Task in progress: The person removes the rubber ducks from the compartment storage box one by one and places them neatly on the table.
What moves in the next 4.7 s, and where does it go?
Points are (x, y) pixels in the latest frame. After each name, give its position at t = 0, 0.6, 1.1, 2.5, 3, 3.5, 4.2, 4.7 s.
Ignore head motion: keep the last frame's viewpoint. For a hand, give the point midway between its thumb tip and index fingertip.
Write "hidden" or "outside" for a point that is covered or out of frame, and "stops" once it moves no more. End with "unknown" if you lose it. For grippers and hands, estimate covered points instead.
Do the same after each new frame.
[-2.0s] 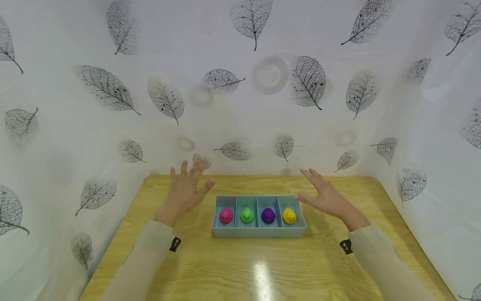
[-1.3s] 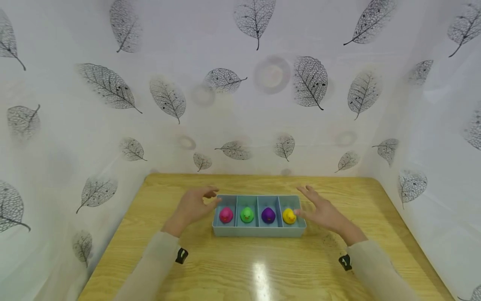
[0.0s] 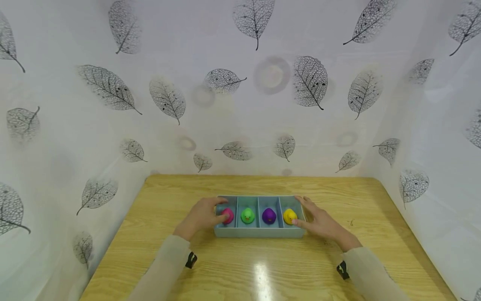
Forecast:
pink rubber duck: (227, 216) (227, 216) (227, 215) (229, 214) (226, 206) (218, 201) (210, 201) (201, 203)
left hand: (227, 210) (227, 215) (227, 215) (231, 216) (227, 206) (220, 202) (211, 201) (201, 203)

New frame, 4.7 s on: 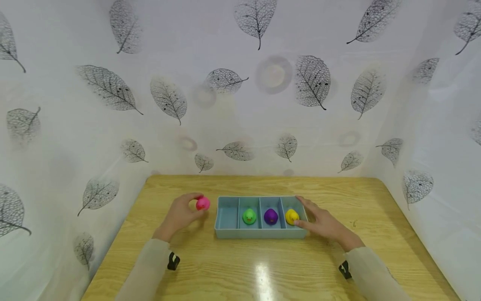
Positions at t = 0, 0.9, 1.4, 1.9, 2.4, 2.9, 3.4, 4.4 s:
left hand: (203, 203) (201, 200) (202, 202) (201, 202) (201, 201) (202, 194) (219, 194) (240, 203)

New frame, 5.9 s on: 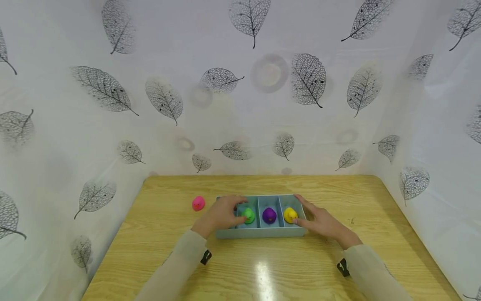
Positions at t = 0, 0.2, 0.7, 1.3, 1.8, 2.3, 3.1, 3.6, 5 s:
green rubber duck: (248, 216) (248, 216) (248, 216) (248, 216) (248, 216) (248, 216) (250, 212) (247, 206) (211, 195)
left hand: (247, 211) (248, 212) (248, 214) (248, 215) (250, 216) (251, 216) (252, 214) (249, 208) (212, 196)

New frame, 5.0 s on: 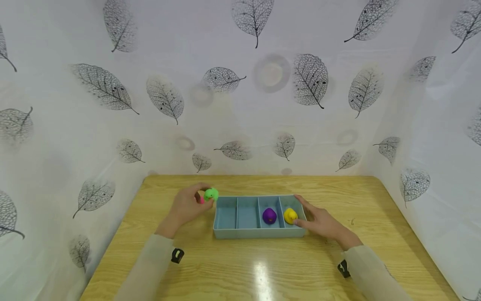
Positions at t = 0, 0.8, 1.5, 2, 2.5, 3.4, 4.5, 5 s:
green rubber duck: (211, 195) (194, 196) (184, 196) (183, 198) (184, 199) stops
left hand: (212, 196) (194, 196) (183, 195) (182, 196) (182, 197) (183, 201) (182, 201) (184, 192)

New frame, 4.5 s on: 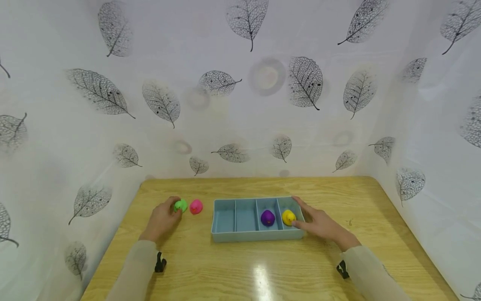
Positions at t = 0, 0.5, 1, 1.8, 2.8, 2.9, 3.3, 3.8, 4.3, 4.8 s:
left hand: (179, 205) (181, 195) (196, 187) (231, 193) (258, 208) (259, 209) (263, 211) (267, 211) (268, 215) (270, 217)

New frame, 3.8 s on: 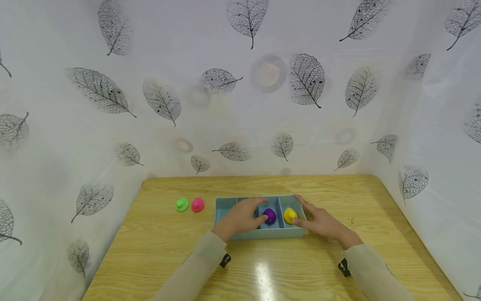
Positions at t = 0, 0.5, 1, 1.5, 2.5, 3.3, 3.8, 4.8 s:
purple rubber duck: (269, 216) (269, 216) (269, 216) (269, 216) (271, 216) (268, 205) (267, 202) (233, 195)
left hand: (268, 210) (270, 213) (271, 215) (272, 217) (275, 219) (273, 207) (269, 204) (235, 197)

